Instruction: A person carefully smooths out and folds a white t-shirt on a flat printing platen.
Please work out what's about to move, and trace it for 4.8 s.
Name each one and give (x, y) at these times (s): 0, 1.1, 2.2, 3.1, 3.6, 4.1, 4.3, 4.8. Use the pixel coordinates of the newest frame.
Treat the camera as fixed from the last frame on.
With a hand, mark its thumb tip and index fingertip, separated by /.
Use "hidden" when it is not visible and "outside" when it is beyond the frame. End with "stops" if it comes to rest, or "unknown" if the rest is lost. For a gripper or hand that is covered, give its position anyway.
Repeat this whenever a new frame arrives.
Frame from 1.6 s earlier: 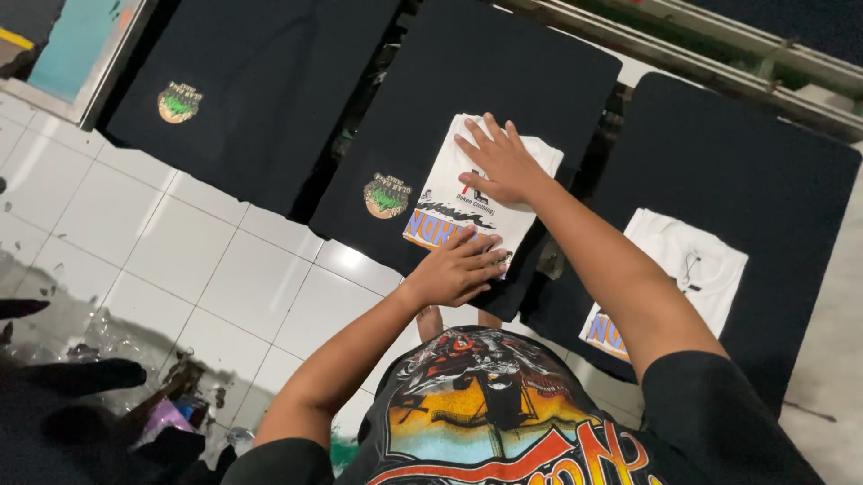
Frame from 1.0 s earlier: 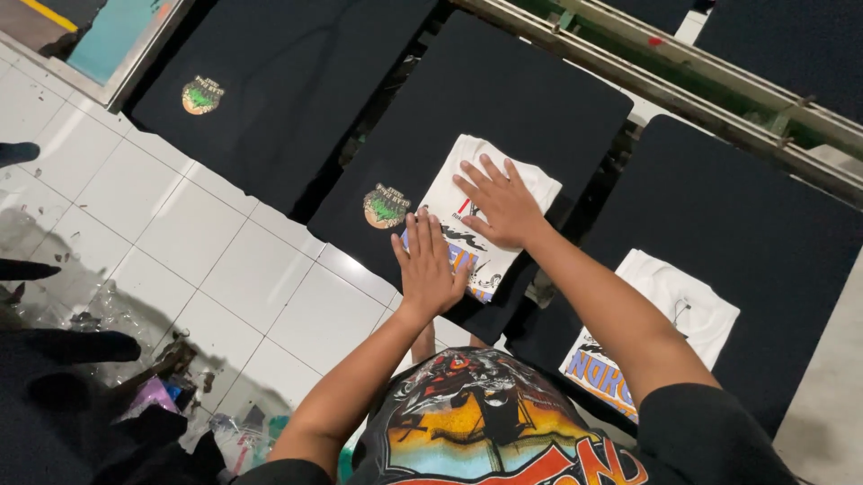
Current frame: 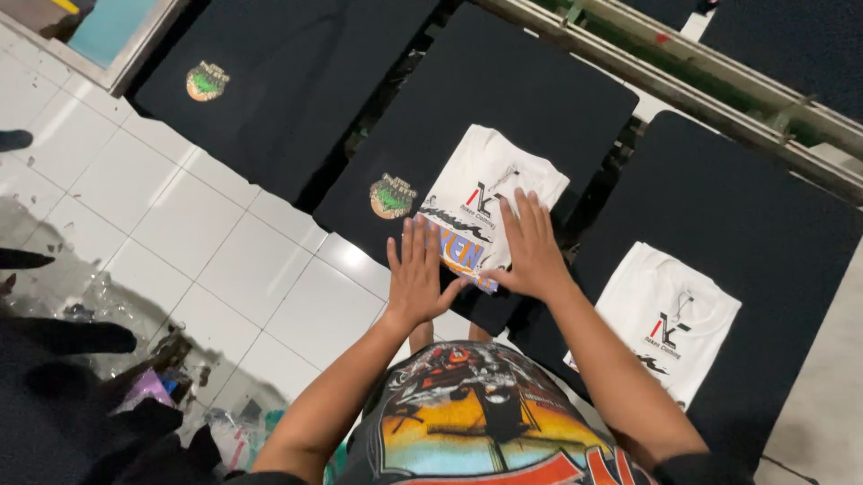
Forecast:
left hand: (470, 281)/(435, 225) (473, 259)/(474, 211) (445, 310)/(379, 293) outside outside outside outside outside
right hand: (477, 276)/(502, 201) (466, 288)/(472, 292) (469, 190)/(467, 153) outside outside outside outside outside

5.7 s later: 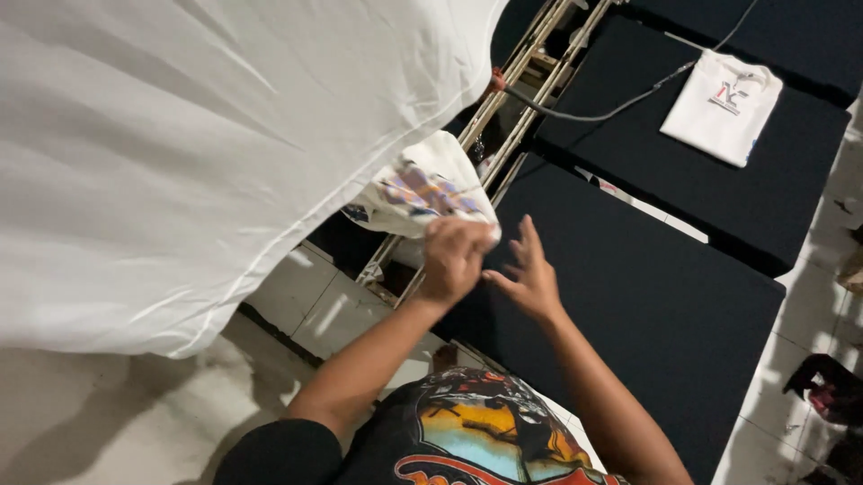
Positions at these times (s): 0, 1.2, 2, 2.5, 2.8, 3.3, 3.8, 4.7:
white t-shirt with purple and orange print: (431, 191) (656, 290) (609, 330) (616, 333) (611, 334) (614, 336) (617, 327) (618, 328)
left hand: (494, 238)/(493, 233) (585, 218)/(581, 201) (633, 291)/(650, 279) (641, 297)/(648, 284) (636, 298)/(649, 278) (602, 312)/(622, 296) (447, 217)/(430, 183) (361, 162)/(361, 147)
right hand: (486, 275)/(532, 220) (753, 399)/(756, 377) (676, 326)/(683, 300) (672, 361)/(660, 346) (653, 375)/(662, 349) (658, 337)/(669, 312) (653, 327)/(669, 312) (657, 321)/(667, 309)

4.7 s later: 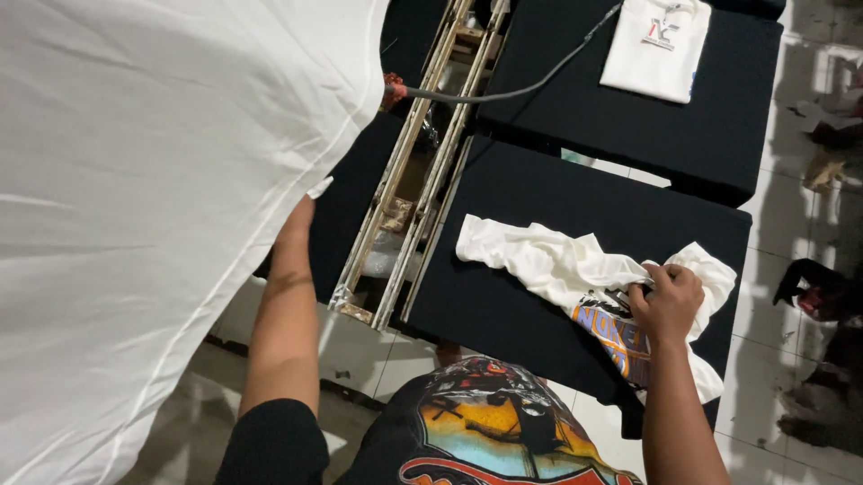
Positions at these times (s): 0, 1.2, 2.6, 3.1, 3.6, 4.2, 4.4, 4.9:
white t-shirt with purple and orange print: (604, 294) (638, 319) (642, 298) (754, 271) (673, 281) (614, 271) (614, 266) (596, 272)
left hand: (310, 188)/(306, 172) (605, 293)/(601, 287) (580, 282)/(592, 278) (700, 198)/(715, 175) (578, 200)/(585, 205) (505, 221)/(503, 203) (496, 310)/(472, 297) (501, 332)/(492, 327)
right hand: (640, 281)/(646, 267) (692, 343)/(705, 325) (689, 363)/(695, 346) (732, 371)/(757, 334) (611, 356)/(616, 354) (523, 312)/(523, 292) (568, 261)/(566, 242) (525, 225)/(516, 212)

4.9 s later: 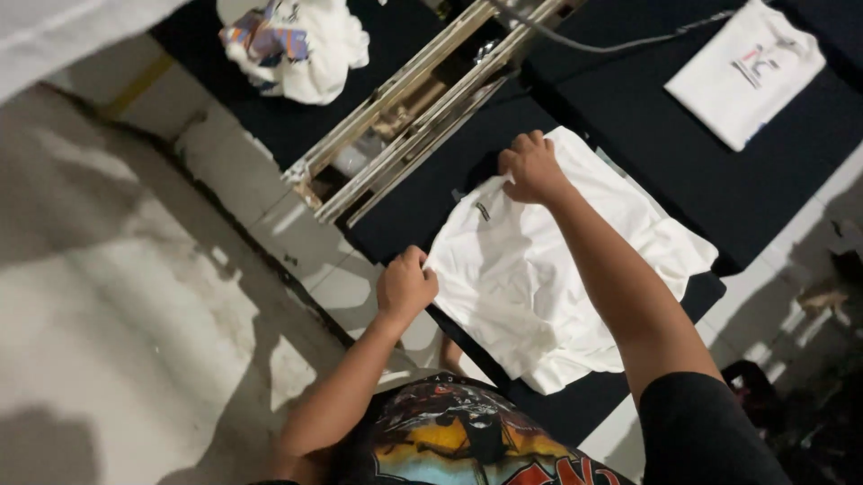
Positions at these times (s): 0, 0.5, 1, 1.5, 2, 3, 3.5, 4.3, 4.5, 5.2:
white t-shirt with purple and orange print: (546, 263) (540, 278) (526, 264) (526, 253) (536, 255) (526, 244) (513, 224) (517, 227) (509, 222) (523, 219)
left hand: (427, 274)/(422, 266) (413, 267)/(405, 262) (385, 284)/(392, 284) (379, 269)/(372, 267) (414, 229)/(401, 223) (400, 218)/(388, 217) (376, 201)/(372, 208) (379, 204)/(371, 208) (373, 195)/(363, 198) (509, 327)/(515, 298)
right hand: (507, 188)/(504, 171) (555, 172)/(560, 159) (564, 122)/(568, 111) (549, 130)/(552, 119) (510, 138)/(511, 130) (527, 131)/(525, 106) (535, 72)/(534, 71) (521, 80)/(518, 82) (519, 72)/(514, 69) (571, 278)/(576, 262)

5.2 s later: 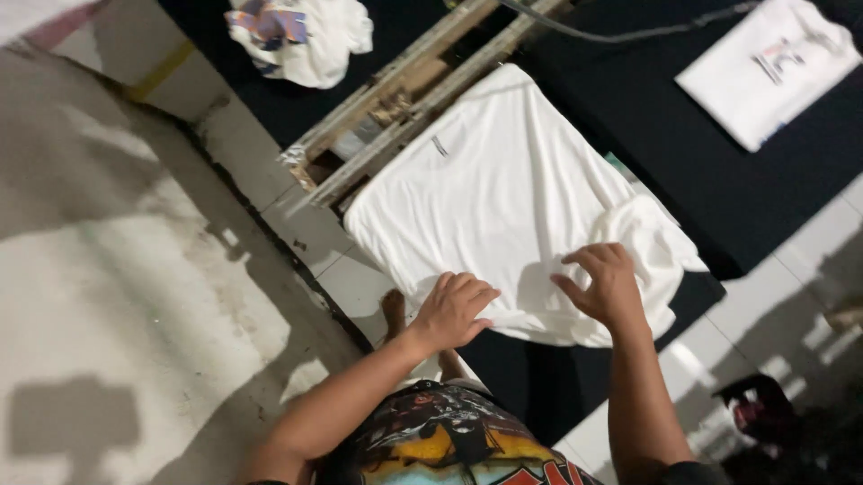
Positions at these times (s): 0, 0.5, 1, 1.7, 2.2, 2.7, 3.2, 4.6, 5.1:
white t-shirt with purple and orange print: (510, 216) (516, 229) (538, 271) (531, 274) (565, 287) (582, 299) (611, 314) (584, 293) (570, 287)
left hand: (490, 324)/(496, 295) (519, 339)/(526, 332) (512, 371)/(522, 365) (601, 435)/(589, 407) (574, 442)/(576, 431) (568, 466)/(574, 461) outside (575, 476)/(549, 467) (519, 436)/(510, 437)
right hand: (557, 278)/(563, 262) (591, 364)/(592, 352) (565, 438)/(577, 420) (681, 273)/(711, 240) (726, 249)/(724, 254) (736, 267)/(736, 259) (767, 285)/(762, 273) (770, 294)/(765, 286) (758, 307)/(757, 286)

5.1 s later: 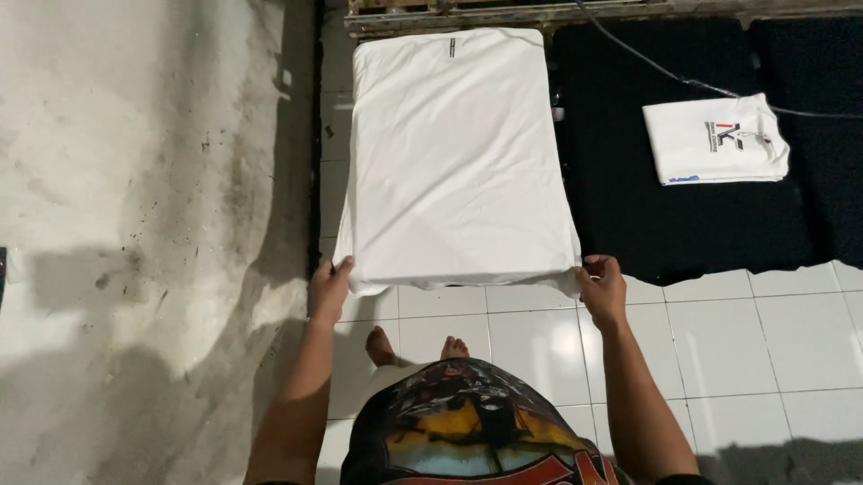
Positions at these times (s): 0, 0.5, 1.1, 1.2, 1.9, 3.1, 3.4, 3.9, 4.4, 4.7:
white t-shirt with purple and orange print: (458, 162) (465, 179) (458, 162) (453, 151) (444, 146) (457, 152) (458, 149) (453, 147) stops
left hand: (350, 258)/(346, 268) (351, 275)/(348, 282) (333, 184)/(326, 174) (348, 135)/(348, 126) (369, 36)/(365, 41) (413, 32)/(406, 34) (406, 33)/(398, 30) (359, 43)/(352, 46) (345, 38)/(342, 47) (349, 32)/(346, 34)
right hand: (578, 269)/(590, 261) (616, 263)/(606, 257) (568, 222)/(565, 209) (533, 201)/(531, 182) (474, 176)/(477, 160) (487, 29)/(492, 27) (497, 27)/(500, 30) (481, 73)/(482, 48) stops

